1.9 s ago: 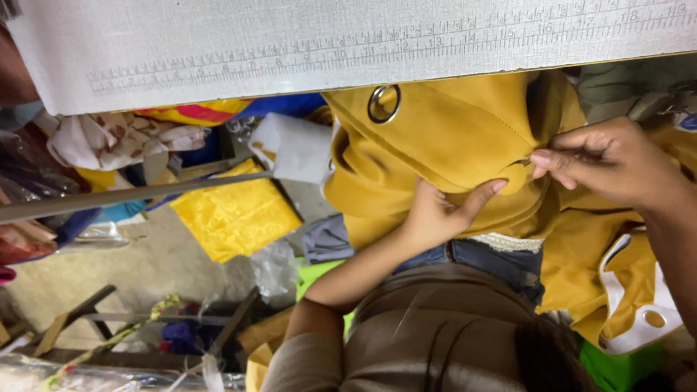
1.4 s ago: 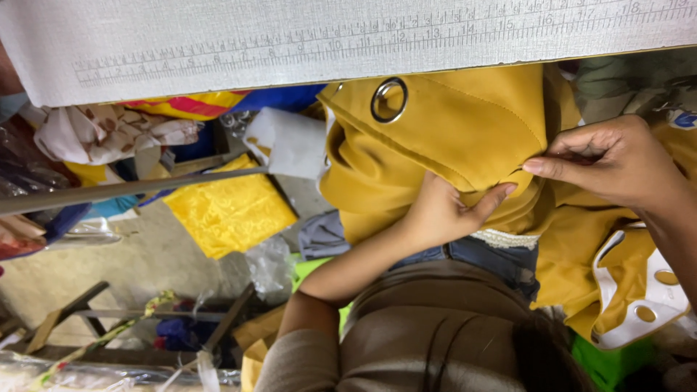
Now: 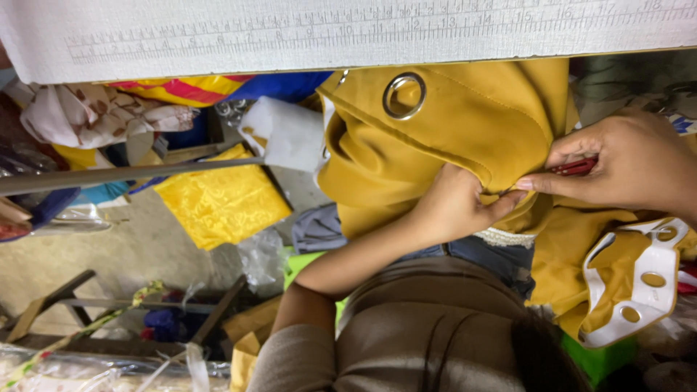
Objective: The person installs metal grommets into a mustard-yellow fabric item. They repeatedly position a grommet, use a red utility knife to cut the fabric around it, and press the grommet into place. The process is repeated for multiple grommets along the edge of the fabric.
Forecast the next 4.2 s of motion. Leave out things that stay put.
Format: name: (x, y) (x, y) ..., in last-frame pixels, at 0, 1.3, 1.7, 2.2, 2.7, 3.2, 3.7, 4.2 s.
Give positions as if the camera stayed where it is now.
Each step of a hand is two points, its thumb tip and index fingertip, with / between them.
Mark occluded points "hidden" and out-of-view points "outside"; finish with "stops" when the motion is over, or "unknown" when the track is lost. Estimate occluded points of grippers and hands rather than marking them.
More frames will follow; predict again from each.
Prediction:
mustard-yellow curtain fabric: (452, 136) (435, 135) (441, 134) (452, 133) (446, 138) (451, 138) (456, 134) (452, 141)
silver metal grommet: hidden hidden (517, 146) (507, 156) (484, 149) (482, 148) (483, 161) (481, 173)
left hand: (521, 192)/(517, 167) (459, 190)/(455, 130) (489, 189)/(494, 168) (496, 192)/(504, 155) (471, 163)/(469, 152) (466, 146)/(461, 139) (468, 154)/(468, 146) (461, 179)/(460, 182)

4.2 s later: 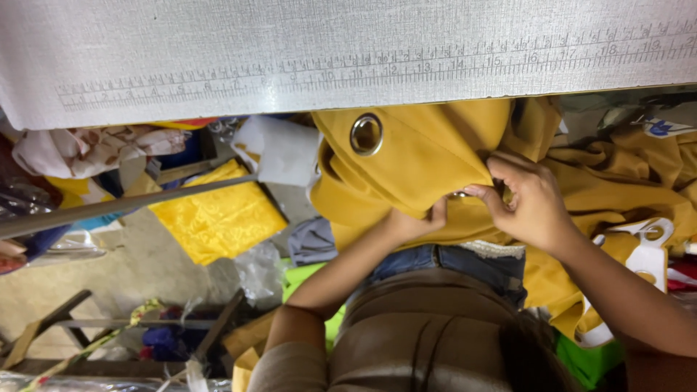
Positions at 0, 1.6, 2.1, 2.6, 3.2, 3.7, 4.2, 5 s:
mustard-yellow curtain fabric: (430, 163) (449, 159) (445, 180) (431, 173) (429, 167) stops
red-handled cutter: hidden hidden hidden hidden (500, 200) (495, 194) (487, 196) (519, 211)
silver metal grommet: (460, 194) (363, 141) (348, 129) (332, 117) (347, 116) (351, 113) (352, 114) (358, 116)
left hand: (441, 199)/(441, 201) (345, 162)/(359, 161) (412, 236)/(436, 196) (411, 189)/(404, 157) (398, 185)/(474, 192) (409, 180)/(479, 192) (475, 194)/(467, 179) (480, 207)/(471, 193)
right hand: (474, 181)/(491, 191) (598, 154)/(608, 157) (460, 284)/(472, 254) (542, 109)/(630, 23) (501, 203)/(502, 195) (503, 200)/(498, 191) (499, 199)/(490, 186) (492, 199)/(493, 211)

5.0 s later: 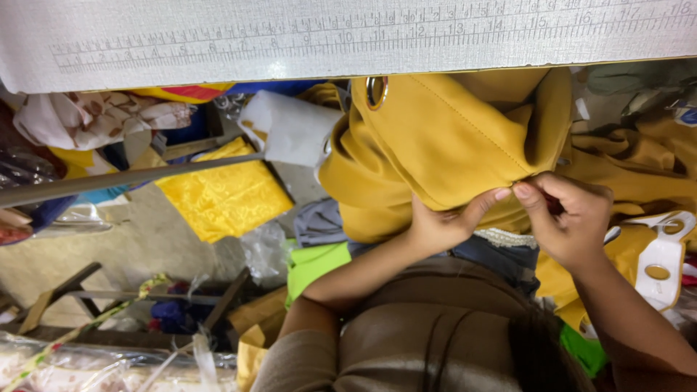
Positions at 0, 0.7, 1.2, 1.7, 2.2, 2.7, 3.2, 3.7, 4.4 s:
red-handled cutter: (548, 199) (552, 197) (539, 190) (565, 201) (576, 210) (576, 213) (570, 224) (566, 223) (553, 201)
silver metal grommet: (376, 90) (379, 89) (383, 91) (384, 89) (396, 92) (398, 95) (404, 105) (416, 107) (414, 94)
left hand: (507, 194)/(498, 177) (504, 194)/(495, 178) (511, 201)/(514, 186) (513, 201)/(506, 176) (523, 206)/(518, 181) (517, 207)/(519, 183) (522, 216)/(526, 201) (524, 213)/(530, 193) (527, 214)/(535, 192)
right hand: (519, 185)/(518, 198) (521, 186)/(517, 208) (544, 193)/(524, 197) (525, 185)/(529, 207) (534, 187)/(544, 204) (532, 199)/(542, 202) (522, 218)/(557, 220) (526, 232)/(602, 245) (563, 193)/(602, 236)

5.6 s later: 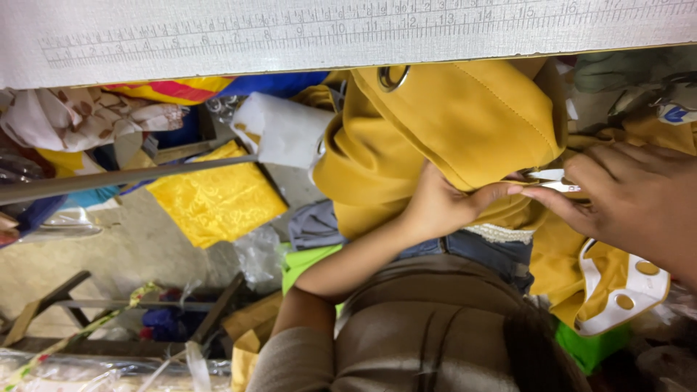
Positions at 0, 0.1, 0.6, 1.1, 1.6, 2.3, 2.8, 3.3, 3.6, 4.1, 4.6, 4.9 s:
mustard-yellow curtain fabric: (446, 136) (447, 136) (450, 135) (455, 135) (456, 142) (459, 142) (468, 144) (460, 141) (449, 136) (437, 139) stops
red-handled cutter: (553, 180) (544, 182) (554, 181) (559, 184) (560, 200) (566, 207) (581, 212) (641, 178) (567, 163) hidden hidden hidden
silver metal grommet: (393, 76) (394, 76) (386, 72) (390, 73) (392, 76) (394, 84) (403, 93) (398, 88) (385, 77) hidden hidden hidden
silver metal grommet: hidden hidden hidden hidden hidden hidden hidden hidden hidden hidden outside (523, 135)
left hand: (517, 186)/(510, 169) (518, 186)/(512, 168) (514, 177)/(503, 152) (492, 172)/(498, 148) (485, 182)/(497, 159) (506, 178)/(514, 167) (528, 182)/(533, 166) (519, 174)/(528, 151) (486, 157)/(495, 145) (448, 130)/(460, 117) (447, 125)/(475, 102) (470, 132)/(481, 121)
right hand: (523, 198)/(587, 182) (515, 196)/(573, 183) (511, 188)/(558, 179) (515, 183)/(549, 190) (524, 194)/(544, 198) (539, 188)/(553, 202) (557, 185)/(571, 204) outside/(668, 143) (530, 153)/(558, 124) unknown

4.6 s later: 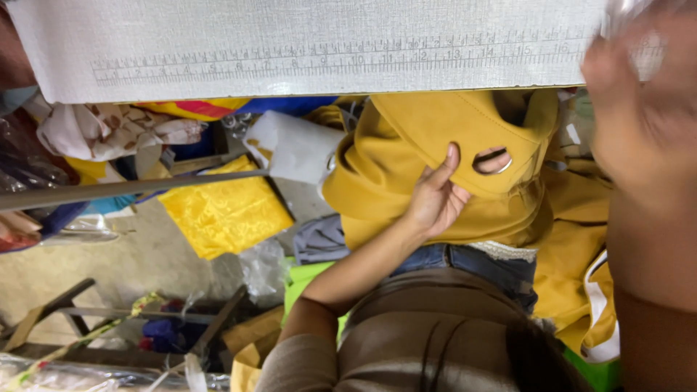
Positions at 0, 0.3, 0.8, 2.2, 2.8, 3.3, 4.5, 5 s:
mustard-yellow curtain fabric: (446, 158) (446, 156) (451, 156) (452, 168) (453, 167) (445, 160) (493, 176) (460, 165)
silver metal grommet: (629, 24) (525, 158) (511, 158) (504, 131) (484, 126) (475, 144) hidden hidden
left hand: (454, 147)/(480, 127) (476, 153)/(486, 144) (483, 154)/(497, 145) (489, 141)/(487, 130) (477, 137)/(470, 120) (487, 146)/(474, 125) (322, 131)/(354, 109) (410, 156)/(401, 136)
right hand: (604, 42)/(611, 48) (531, 183)/(526, 171) (501, 184)/(499, 159) (509, 138)/(530, 143) (490, 126)/(515, 131) (492, 129)/(511, 142) (640, 246)/(635, 225) (646, 75)/(696, 30)

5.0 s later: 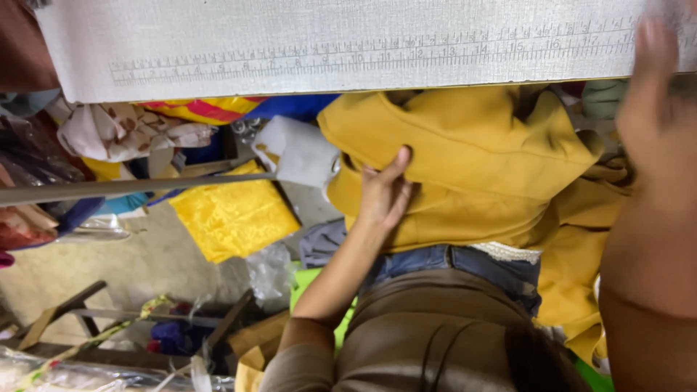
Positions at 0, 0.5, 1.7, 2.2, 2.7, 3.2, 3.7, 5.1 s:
red-handled cutter: hidden (611, 93) (501, 186) (522, 179) (541, 195) (544, 194) (559, 194) (537, 190)
silver metal grommet: hidden (357, 106) (360, 111) (368, 114) (369, 113) (371, 113) (379, 117) (399, 123)
left hand: (408, 154)/(400, 135) (484, 180)/(477, 163) (482, 191)/(458, 161) (503, 198)/(481, 170) (504, 199)/(491, 176) (505, 197)/(489, 174) (505, 200)/(503, 177) (508, 201)/(511, 182)
right hand: (629, 70)/(672, 26) (624, 98)/(617, 93) (524, 194)/(504, 178) (515, 188)/(512, 209) (514, 186)/(511, 205) (515, 189)/(510, 201) (516, 193)/(523, 192) (534, 191)/(580, 218)

